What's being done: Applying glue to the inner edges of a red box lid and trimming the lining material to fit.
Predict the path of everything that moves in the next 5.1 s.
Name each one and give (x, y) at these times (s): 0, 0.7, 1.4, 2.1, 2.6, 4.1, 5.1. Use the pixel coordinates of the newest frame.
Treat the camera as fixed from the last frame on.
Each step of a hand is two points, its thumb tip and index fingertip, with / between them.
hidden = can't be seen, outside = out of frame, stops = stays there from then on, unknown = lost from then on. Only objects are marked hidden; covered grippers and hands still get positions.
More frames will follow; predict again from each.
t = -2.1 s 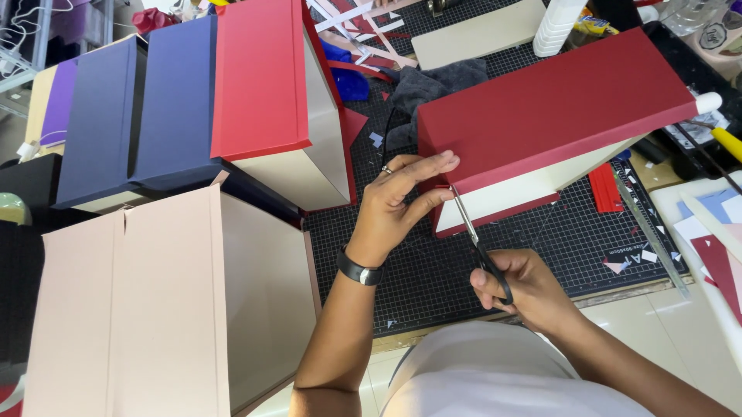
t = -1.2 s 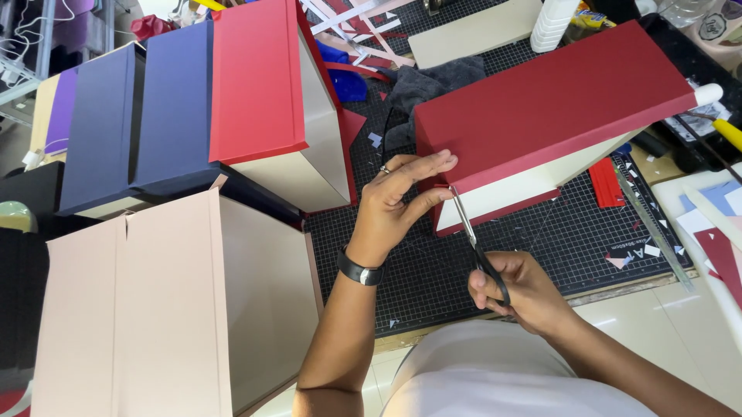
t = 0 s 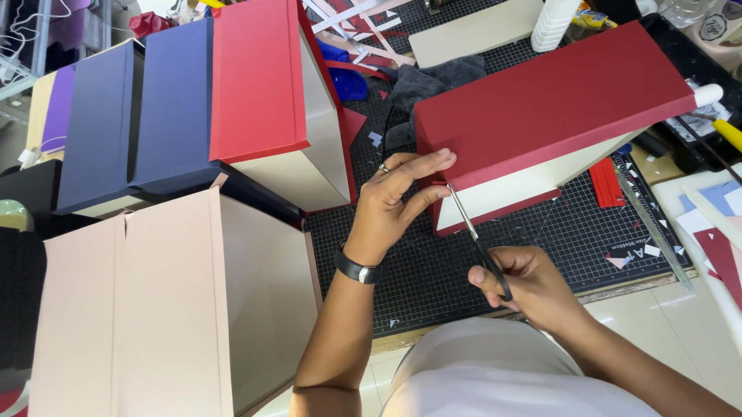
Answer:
maroon box with cream lining: (545, 118) (548, 118) (551, 115) (478, 168) (470, 224) (471, 227) (468, 214)
small black-handled scissors: (479, 243) (528, 186) (522, 187) (685, 175) (635, 203) (648, 227) (648, 227)
white glue roller with yellow handle: (719, 123) (719, 123) (719, 123) (719, 123) (719, 123) (736, 109) (734, 67)
thin dark brush: (710, 149) (710, 149) (710, 149) (710, 149) (710, 149) (710, 149) outside
left hand: (457, 191)/(451, 156) (437, 191)/(447, 189) (443, 186)/(451, 181) (432, 90)/(427, 80) (536, 165)/(546, 135) (607, 149)/(599, 141) outside
right hand: (469, 271)/(487, 295) (497, 217)/(541, 211) (502, 221)/(551, 209) (665, 189)/(702, 203) (651, 231)/(645, 227) outside outside/(738, 71)

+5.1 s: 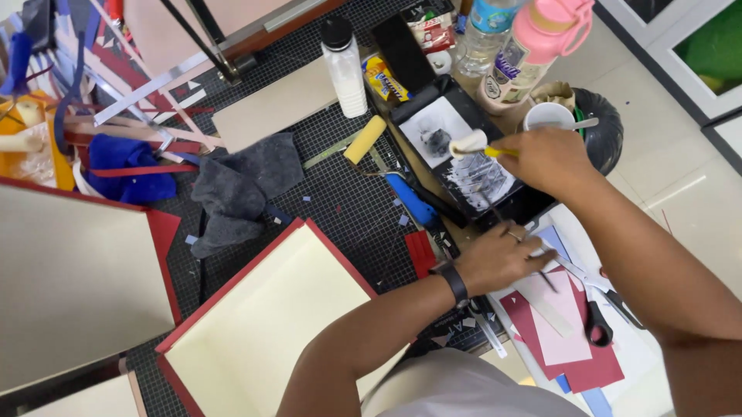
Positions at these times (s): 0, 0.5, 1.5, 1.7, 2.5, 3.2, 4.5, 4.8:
maroon box with cream lining: (278, 324) (278, 324) (278, 324) (278, 324) (278, 324) (278, 324) (292, 338) (299, 336)
white glue roller with yellow handle: (490, 151) (485, 168) (487, 172) (499, 183) (478, 168) (478, 169) (317, 273) (321, 274)
thin dark brush: (530, 258) (520, 235) hidden hidden hidden (481, 252) stops
left hand: (533, 260)/(551, 253) (575, 268)/(588, 267) (503, 257)/(505, 249) (492, 250)/(499, 245) (473, 251)/(499, 234) (458, 242)/(489, 224) (265, 190)/(312, 195) (273, 185)/(314, 188)
right hand: (499, 159)/(496, 152) (496, 176)/(491, 166) (496, 175)/(495, 172) (502, 179)/(506, 180) (492, 175)/(490, 172) (488, 178)/(486, 160) (340, 294)/(335, 276) (342, 290)/(336, 274)

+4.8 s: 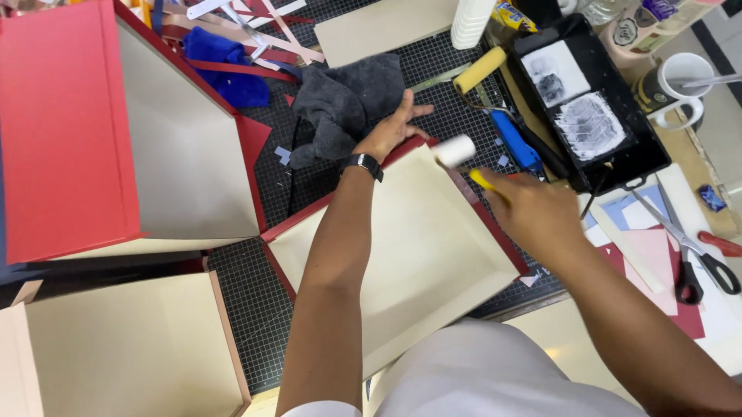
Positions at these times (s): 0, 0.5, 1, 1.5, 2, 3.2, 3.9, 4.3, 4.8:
white glue roller with yellow handle: (475, 175) (469, 161) (484, 178) (467, 152) (473, 150) (565, 285) (582, 293) (600, 293) (630, 241)
right hand: (491, 195)/(482, 180) (482, 178)/(476, 164) (501, 193)/(487, 172) (481, 168)/(473, 152) (484, 172)/(480, 154) (586, 313)/(567, 282) (610, 327)/(592, 296) (625, 327)/(607, 299) (646, 273)/(643, 243)

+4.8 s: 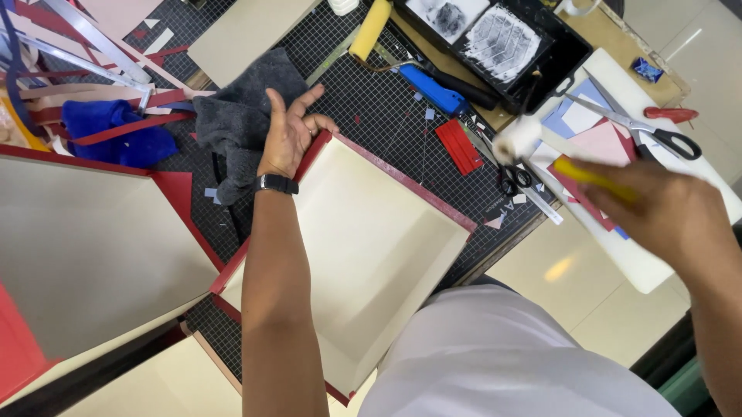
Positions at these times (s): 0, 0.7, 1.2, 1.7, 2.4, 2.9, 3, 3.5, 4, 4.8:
maroon box with cream lining: (344, 255) (345, 254) (345, 254) (345, 254) (345, 254) (345, 254) (345, 254) (345, 254) (345, 241) (290, 323)
white glue roller with yellow handle: (559, 166) (551, 31) (524, 55) stops
dark gray cloth: (243, 118) (249, 116) (253, 108) (256, 103) (318, 11) (308, 4) (298, 6) (331, 29) (348, 42) (286, 245)
left hand: (263, 92)/(320, 85) (202, 133)/(200, 126) (265, 158)/(236, 138) (263, 147)/(250, 137) (297, 29)/(284, 11) (248, 29)/(249, 20) (244, 43)/(234, 29) (407, 324)/(385, 269) (427, 274)/(437, 271) outside/(388, 395)
right hand: (586, 190)/(574, 161) (571, 54)/(568, 30) (478, 99)/(469, 75) (506, 107)/(503, 96) (338, 10)/outside outside outside outside outside (271, 179)/(247, 186)

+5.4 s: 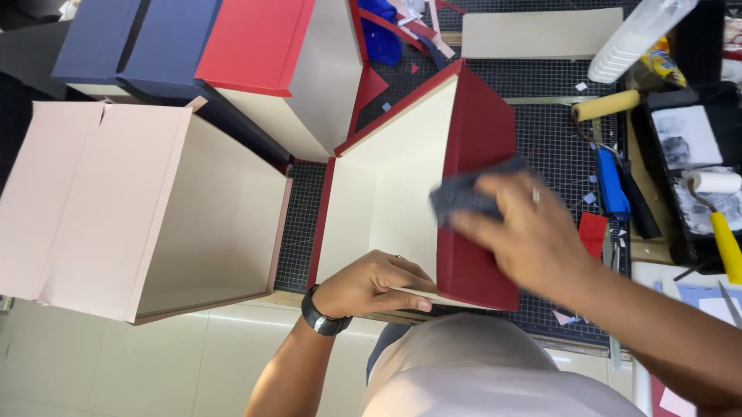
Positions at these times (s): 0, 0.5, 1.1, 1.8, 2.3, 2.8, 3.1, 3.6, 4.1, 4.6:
maroon box with cream lining: (415, 197) (422, 204) (423, 211) (420, 203) (433, 202) (434, 204) (435, 205) (434, 202) (451, 192) (490, 180)
dark gray cloth: (475, 195) (495, 213) (532, 156) (577, 87) (577, 87) (577, 87) (577, 87) (577, 87) (577, 87) hidden
red plastic squeegee: (592, 233) (592, 233) (592, 233) (585, 230) (582, 197) (547, 194) (522, 256) (485, 302) (601, 285) (600, 275)
left hand: (432, 307)/(447, 294) (435, 313)/(448, 303) (445, 322)/(465, 311) (507, 246)/(485, 201) (539, 236)/(513, 185) (539, 235)/(514, 188) (537, 201)/(524, 180) (542, 234)/(534, 186) (521, 275)/(542, 234) (479, 276)/(507, 247)
right hand: (477, 220)/(464, 208) (484, 236)/(481, 202) unknown

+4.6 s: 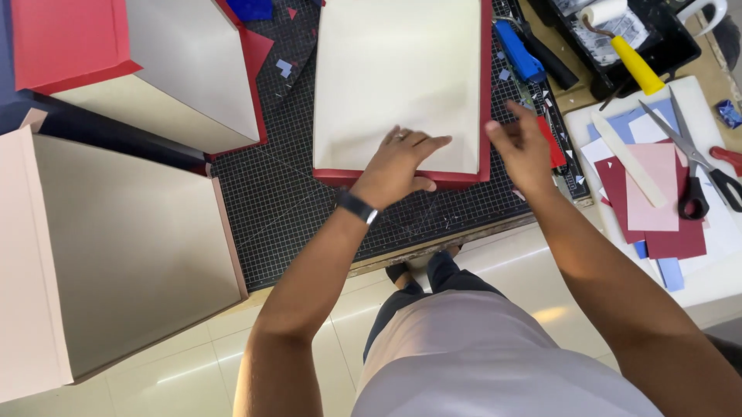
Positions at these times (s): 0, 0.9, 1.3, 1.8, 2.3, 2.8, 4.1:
maroon box with cream lining: (402, 87) (400, 90) (399, 93) (393, 95) (388, 99) (388, 105) (389, 96)
left hand: (434, 188)/(447, 147) (450, 178)/(447, 179) (448, 181)/(445, 180) (417, 180)/(412, 175) (384, 181)/(380, 177) (355, 179)/(350, 174) (327, 182)/(318, 176)
right hand: (490, 127)/(509, 104) (468, 178)/(461, 172) (468, 178)/(458, 176) (422, 184)/(421, 177) (389, 177)/(390, 175) (358, 177)/(354, 176) (464, 181)/(457, 179)

